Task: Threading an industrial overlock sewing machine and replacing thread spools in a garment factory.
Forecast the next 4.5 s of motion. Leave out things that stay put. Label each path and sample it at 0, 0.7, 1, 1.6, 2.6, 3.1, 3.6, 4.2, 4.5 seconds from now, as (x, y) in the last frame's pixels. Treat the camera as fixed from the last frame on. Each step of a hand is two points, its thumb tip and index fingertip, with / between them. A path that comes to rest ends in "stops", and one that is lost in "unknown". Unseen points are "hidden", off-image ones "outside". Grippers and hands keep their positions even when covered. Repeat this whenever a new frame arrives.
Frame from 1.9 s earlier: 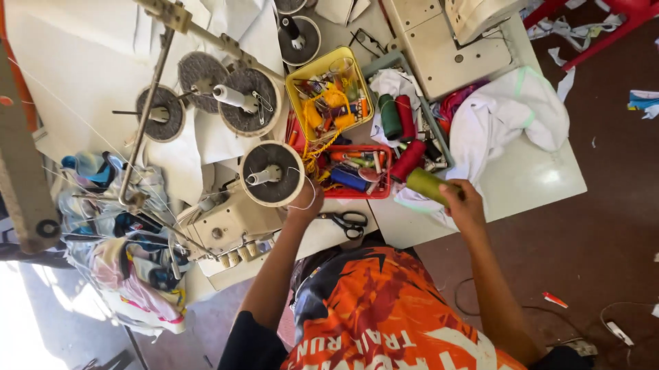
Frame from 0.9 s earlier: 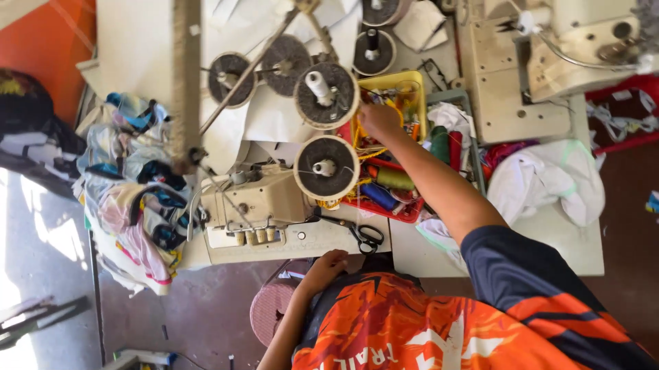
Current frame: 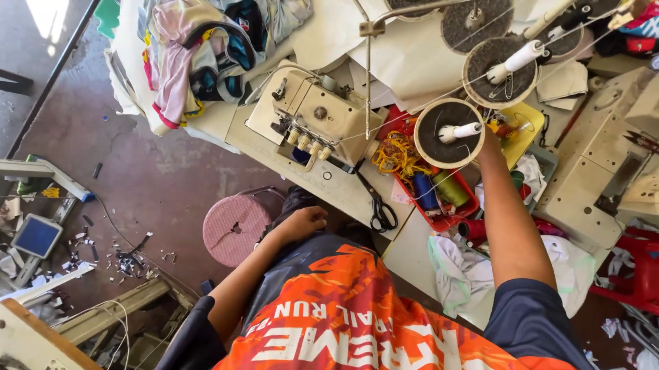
yellow-orange thread spool: hidden (557, 267) (303, 184) (267, 63) (281, 139) (440, 255) (414, 165) (403, 164) (403, 164)
left hand: (326, 221)/(328, 215) (250, 143)/(267, 137) (178, 79)/(240, 52) outside/(180, 20) (220, 50)/(219, 73) (308, 170)/(308, 177) (349, 225)/(346, 223) (364, 230)/(362, 226) (366, 230)/(367, 224)
right hand: (463, 131)/(468, 130) (552, 277)/(548, 276) (293, 185)/(316, 162) (231, 56)/(242, 43) (278, 152)/(287, 134) (443, 259)/(445, 258) (409, 175)/(417, 169) (488, 229)/(494, 218) (480, 232)/(489, 233)

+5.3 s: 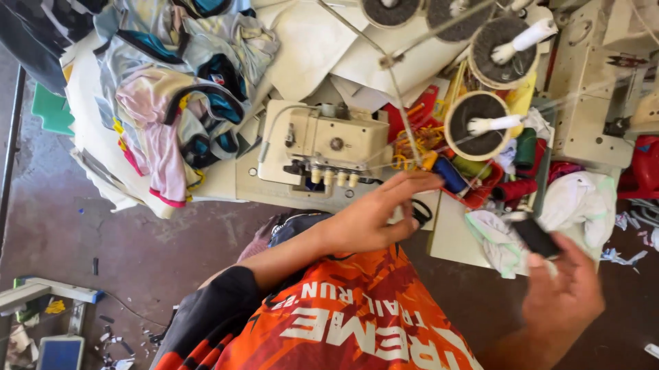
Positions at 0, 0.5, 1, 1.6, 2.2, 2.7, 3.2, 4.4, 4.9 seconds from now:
black thread spool: (535, 236) (371, 188) (409, 153) (459, 25) outside outside outside outside outside
thin sewing thread strand: hidden (332, 174) (319, 135) (289, 79) (298, 66) (335, 96) (357, 92) (391, 25) outside
left hand: (412, 222)/(441, 189) (313, 174)/(328, 175) (262, 128)/(263, 131) (225, 118)/(226, 114) (238, 120)/(237, 118) (298, 141)/(300, 146) (332, 134)/(331, 137) (395, 3)/(387, 15) outside
right hand: (536, 253)/(562, 234) (382, 217)/(410, 187) (439, 172)/(412, 147) (456, 46)/(480, 32) outside outside outside (399, 31)/(394, 24) outside

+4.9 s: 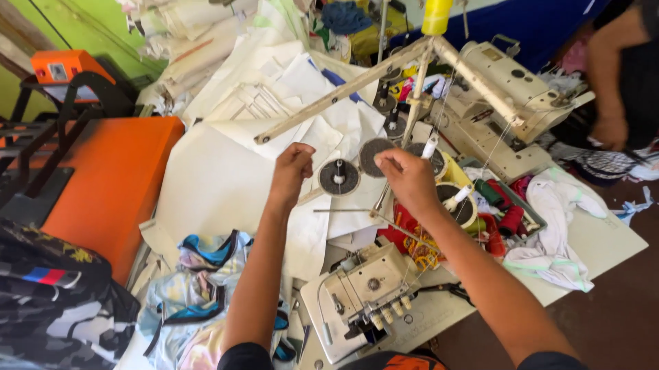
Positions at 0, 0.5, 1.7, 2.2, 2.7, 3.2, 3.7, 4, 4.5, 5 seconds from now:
thin sewing thread strand: (344, 154) (317, 175) (363, 163) (367, 138) (367, 152) (366, 154) (368, 159) (366, 159) (369, 155) hidden
left hand: (309, 152)/(313, 152) (315, 175)/(317, 176) (356, 140)/(375, 156) (351, 137)/(351, 141) (355, 151)/(354, 141) (362, 160)/(361, 163) (364, 162)/(367, 160) (362, 161)/(366, 159) (362, 147)/(365, 151) (370, 201)/(361, 190)
right hand: (376, 162)/(373, 162) (320, 175)/(318, 176) (366, 165)/(364, 161) (381, 138)/(377, 138) (373, 154)/(370, 156) (375, 153)/(368, 153) (377, 170)/(372, 133) (379, 164)/(383, 125) (377, 163)/(377, 129) (422, 241)/(414, 220)

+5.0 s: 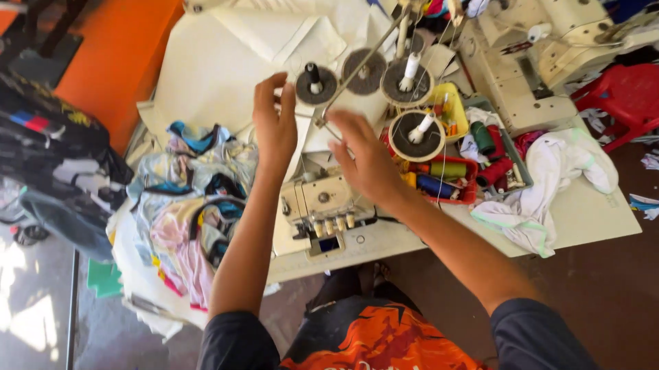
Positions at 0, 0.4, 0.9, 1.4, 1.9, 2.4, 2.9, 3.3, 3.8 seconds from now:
left hand: (286, 88)/(287, 77) (252, 258)/(238, 248) (257, 260)/(250, 247) (262, 259)/(256, 246) (263, 261)/(258, 253) stops
right hand: (331, 141)/(325, 116) (405, 292)/(402, 284) unknown

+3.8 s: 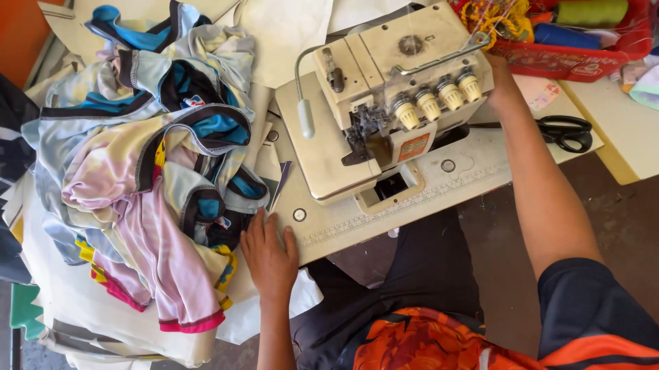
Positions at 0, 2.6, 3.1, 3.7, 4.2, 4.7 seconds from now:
left hand: (285, 230)/(273, 216) (309, 209)/(289, 191) (311, 218)/(295, 198) (353, 144)/(349, 144) (350, 136)/(352, 141) (329, 144)/(326, 154)

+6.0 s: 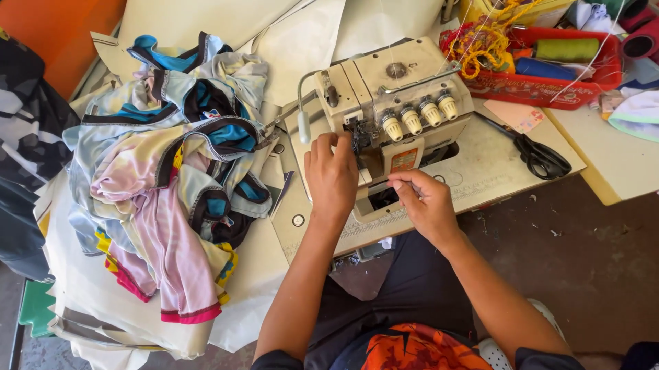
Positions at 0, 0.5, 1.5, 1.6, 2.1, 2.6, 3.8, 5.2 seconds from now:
thin sewing thread strand: (373, 173) (357, 162) (354, 167) (356, 169) (355, 253) (355, 235) (360, 209) (367, 244)
left hand: (343, 143)/(348, 140) (341, 160)/(340, 163) (355, 182)/(357, 186) (360, 188)/(362, 193) (347, 208)/(361, 207) (359, 298)/(376, 295) (342, 262)/(354, 261) (354, 181)/(353, 190)
right hand: (395, 181)/(386, 175) (375, 162)/(366, 157) (358, 152)/(349, 148) (357, 162)/(347, 160) (378, 313)/(369, 317) (370, 217)/(359, 225) (356, 164)/(373, 159) (384, 318)/(374, 323)

